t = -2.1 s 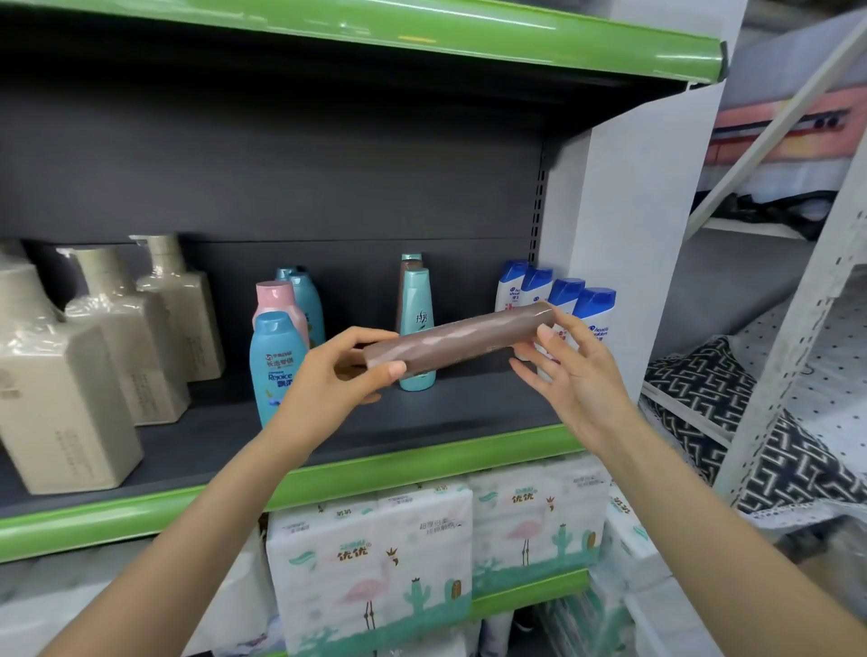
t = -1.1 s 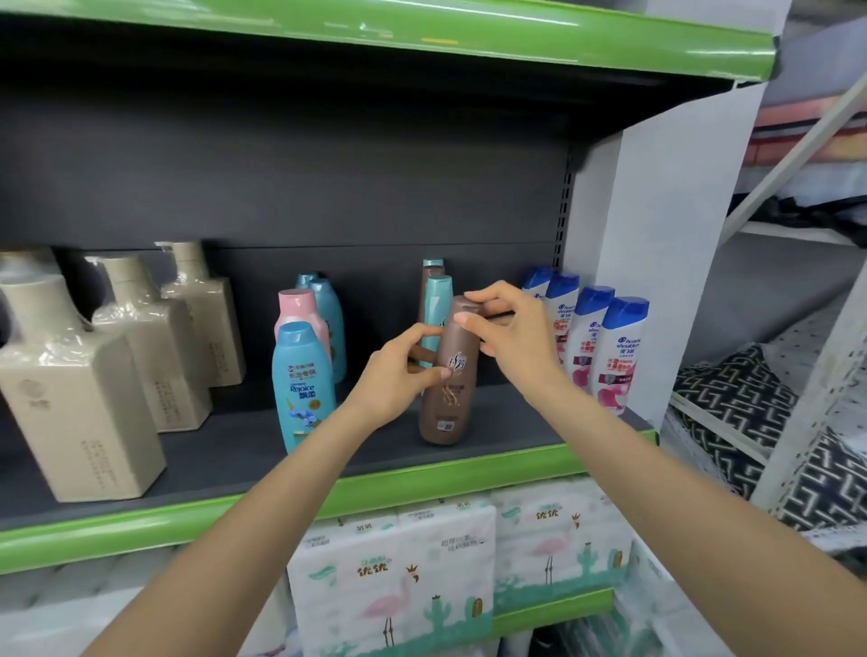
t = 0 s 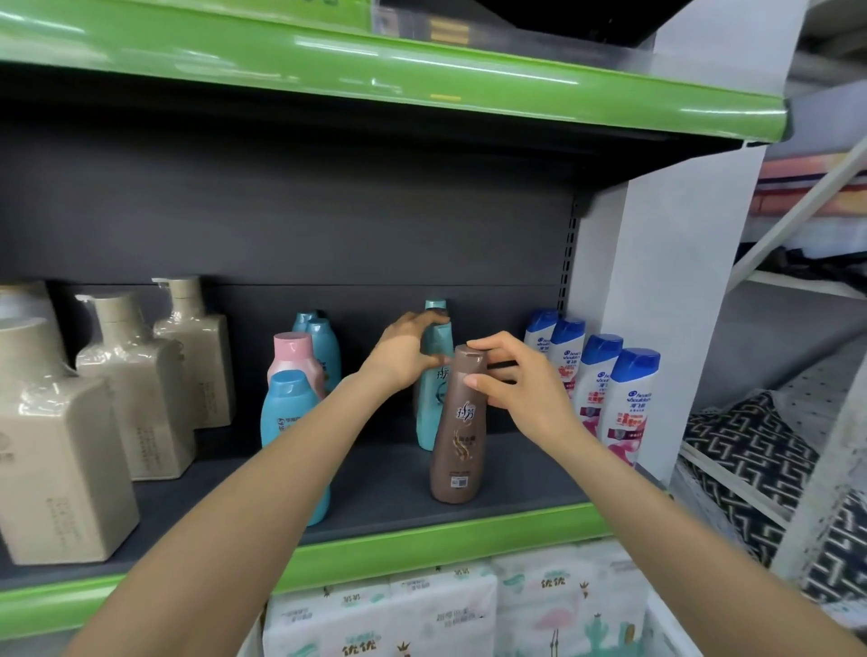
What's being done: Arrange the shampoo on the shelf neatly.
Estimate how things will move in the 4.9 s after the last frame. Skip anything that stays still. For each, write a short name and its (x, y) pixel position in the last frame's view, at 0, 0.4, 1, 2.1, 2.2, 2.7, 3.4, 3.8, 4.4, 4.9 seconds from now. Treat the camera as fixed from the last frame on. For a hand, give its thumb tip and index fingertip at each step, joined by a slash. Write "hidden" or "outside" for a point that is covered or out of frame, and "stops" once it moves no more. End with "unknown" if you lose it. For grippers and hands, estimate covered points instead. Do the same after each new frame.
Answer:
teal shampoo bottle: (432, 387) (423, 389) (350, 341) (408, 381) (410, 383) (444, 392) (438, 388) (410, 387) (404, 387) (426, 398)
left hand: (446, 359)/(447, 318) (431, 358)/(422, 327) (350, 309)/(326, 283) (341, 386)/(336, 358) (332, 371)/(336, 363) (341, 368)/(351, 384) (339, 364)/(330, 350) (356, 344)/(321, 321) (413, 343)/(412, 310) (433, 357)/(435, 331)
right hand: (463, 376)/(464, 346) (457, 377)/(457, 346) (434, 356)/(432, 308) (510, 354)/(502, 317) (507, 372)/(502, 327) (544, 342)/(532, 379) (522, 419)/(512, 390) (466, 464)/(483, 397) (464, 367)/(457, 340) (462, 369)/(460, 351)

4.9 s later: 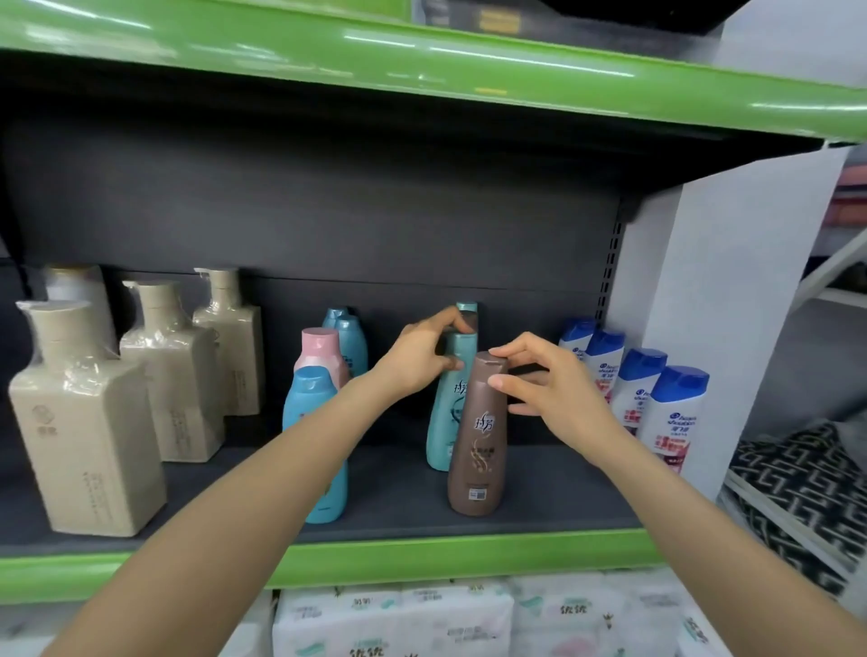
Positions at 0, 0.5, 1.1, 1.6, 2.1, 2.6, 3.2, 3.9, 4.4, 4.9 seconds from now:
brown shampoo bottle: (467, 338) (467, 338) (467, 338) (473, 326) (492, 356) (536, 375) (629, 596) outside outside outside
left hand: (460, 362)/(464, 335) (464, 363)/(472, 332) (462, 321)/(465, 322) (461, 319)/(466, 329) (464, 321)/(470, 325) (451, 323)/(457, 314) (601, 464)/(598, 429) outside/(461, 607) outside outside
right hand: (489, 377)/(487, 359) (491, 376)/(489, 355) (518, 335)/(508, 327) (465, 321)/(458, 301) (477, 329)/(472, 312) (529, 324)/(518, 303) (645, 445)/(634, 411) (801, 609)/(765, 527) outside/(630, 617) outside/(481, 588)

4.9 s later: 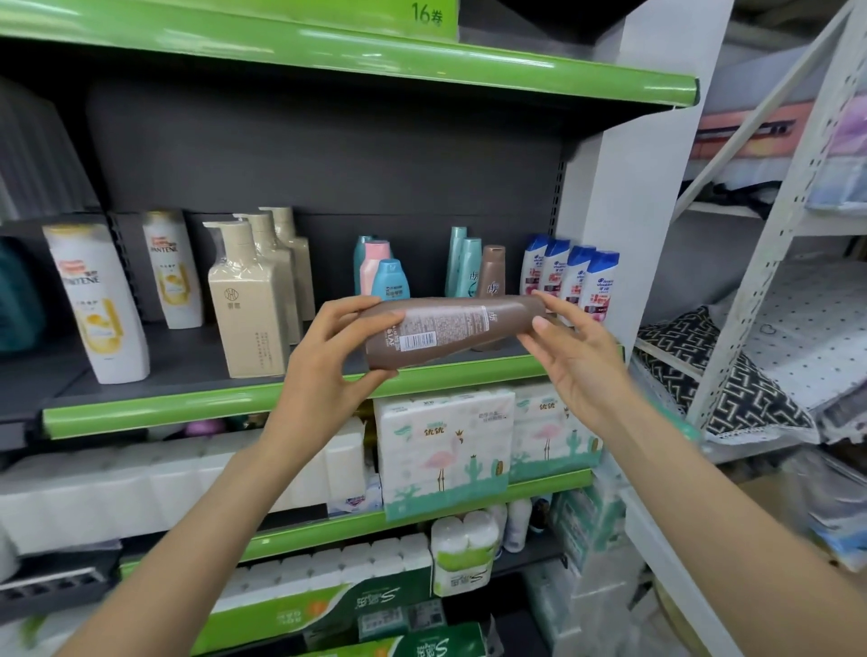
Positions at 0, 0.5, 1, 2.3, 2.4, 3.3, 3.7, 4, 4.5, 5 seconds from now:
brown shampoo bottle: (454, 329) (439, 323) (499, 288) (463, 281) (461, 282) (459, 278) (440, 264) stops
teal shampoo bottle: (454, 261) (454, 261) (454, 261) (454, 261) (454, 261) (465, 260) (464, 265) (466, 265) (487, 260) (534, 262)
left hand: (389, 372)/(395, 311) (389, 338)/(397, 328) (460, 306)/(470, 313) (468, 235)/(473, 236) (468, 234)/(475, 235) (479, 230)/(474, 230) (465, 230)/(467, 228) (463, 230)/(466, 228) (462, 231)/(465, 225) (515, 213)/(513, 205)
right hand: (532, 324)/(531, 293) (496, 296)/(509, 270) (534, 241)/(545, 229) (468, 247)/(473, 231) (465, 247)/(469, 230) (467, 231)/(458, 222) (463, 234)/(463, 228) (466, 235)/(466, 226) (488, 220)/(487, 213) (534, 214)/(533, 208)

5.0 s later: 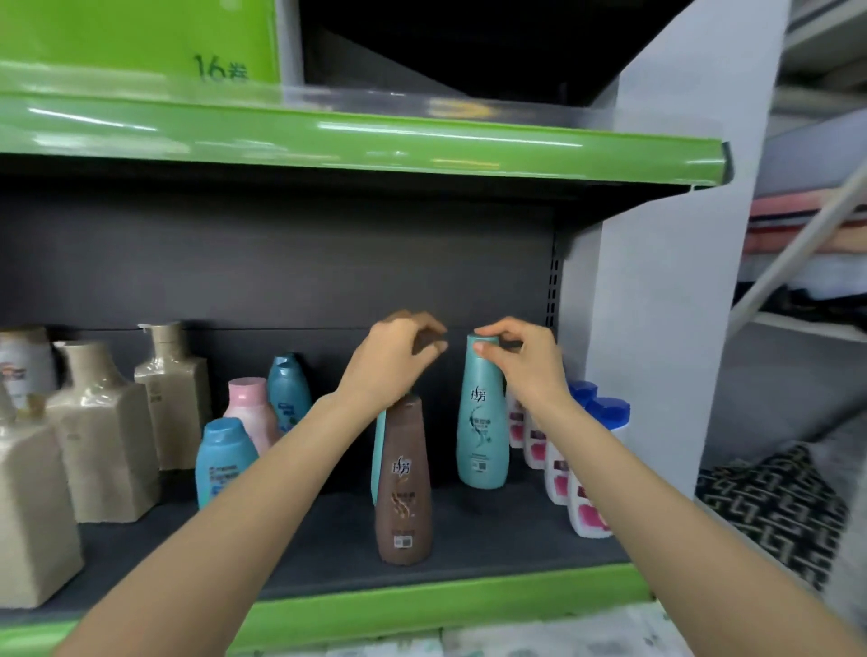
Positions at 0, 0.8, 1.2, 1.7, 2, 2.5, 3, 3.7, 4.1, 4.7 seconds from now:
teal shampoo bottle: (482, 413) outside outside outside outside outside outside (484, 544) (481, 408) (437, 389)
left hand: (444, 343)/(444, 330) outside outside outside outside outside outside (417, 593)/(429, 579) (351, 357)/(360, 355) (388, 348)/(390, 353)
right hand: (474, 344)/(471, 335) (560, 538)/(561, 529) (617, 649)/outside outside outside outside outside/(656, 623) (530, 467)/(550, 416) (489, 361)/(499, 320) (431, 364)/(432, 335)

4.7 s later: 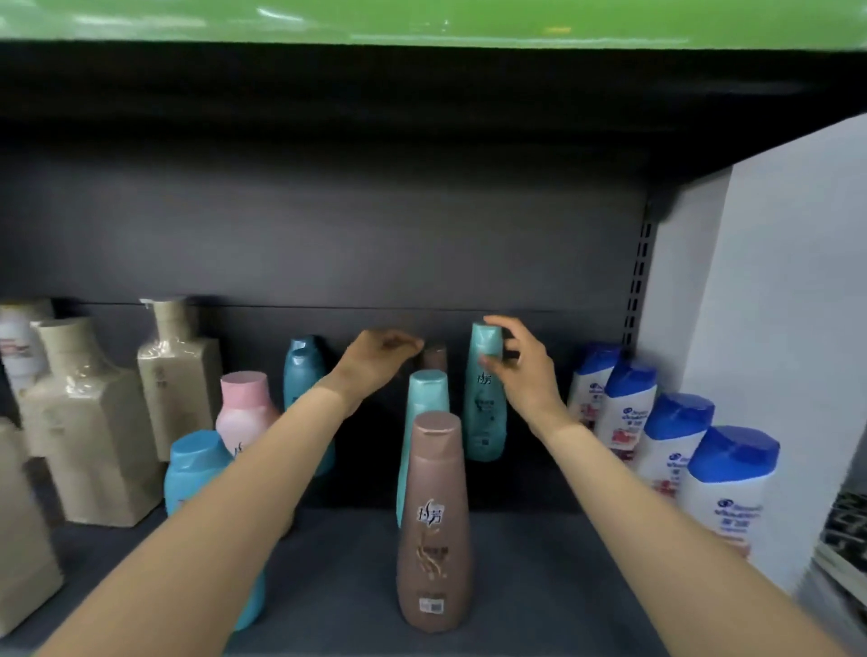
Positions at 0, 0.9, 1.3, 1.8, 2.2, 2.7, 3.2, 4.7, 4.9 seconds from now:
teal shampoo bottle: (485, 393) (456, 390) (434, 361) stops
blue shampoo bottle: (203, 490) (203, 490) (203, 490) (203, 490) (203, 490) (210, 533) (204, 491) (84, 512) (83, 504)
left hand: (423, 339)/(426, 345) (421, 339)/(429, 346) (421, 342)/(428, 346) (378, 341)/(383, 330) (230, 357)/(236, 345) (150, 497)/(180, 447) (143, 585)/(165, 505) outside outside
right hand: (478, 360)/(481, 322) (455, 355)/(446, 329) (456, 348)/(448, 318) (448, 329)/(433, 323) (299, 329)/(282, 328) (176, 477)/(177, 420) (184, 447)/(200, 390) (204, 480)/(219, 418) (186, 467)/(210, 399)

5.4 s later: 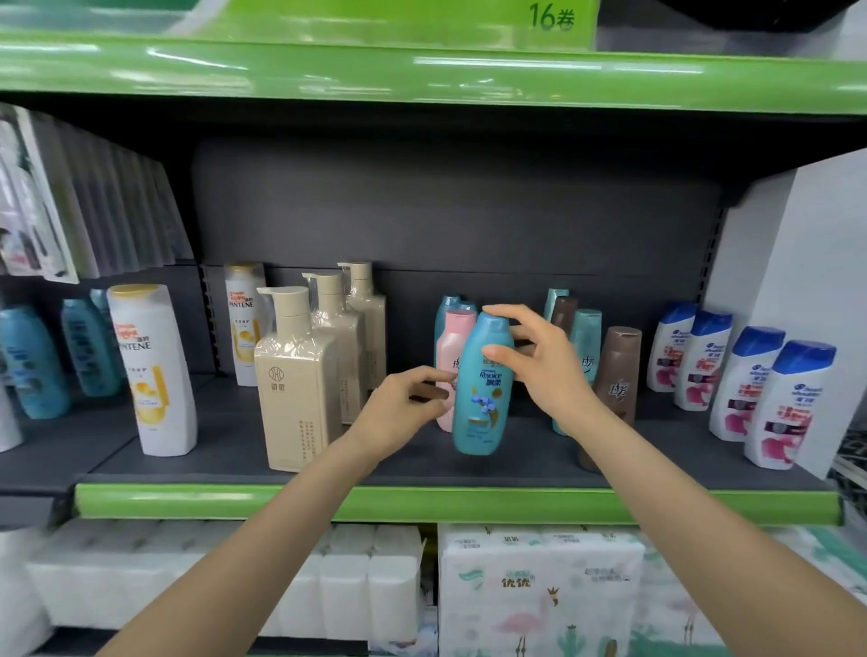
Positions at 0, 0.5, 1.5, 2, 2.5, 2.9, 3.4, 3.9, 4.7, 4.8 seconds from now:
blue shampoo bottle: (484, 385) (485, 407) stops
pink shampoo bottle: (451, 363) (451, 363) (433, 363) (420, 286) (450, 307) (460, 322) (465, 327) (438, 320) (405, 344) (416, 353)
left hand: (449, 402)/(462, 375) (448, 339)/(443, 306) (435, 336)/(418, 324) (376, 258)/(348, 256) (378, 307)/(362, 267) (371, 308)/(375, 319) (378, 305)/(386, 332) (352, 306)/(353, 286) (390, 301)/(391, 268) (409, 311)/(411, 282)
right hand: (484, 346)/(482, 311) (480, 374)/(479, 339) (482, 352)/(476, 329) (463, 312)/(463, 265) (513, 304)/(519, 277) (523, 317)/(521, 304) (540, 281)/(526, 320) (493, 355)/(500, 301) (489, 346)/(488, 321) (483, 350)/(481, 328)

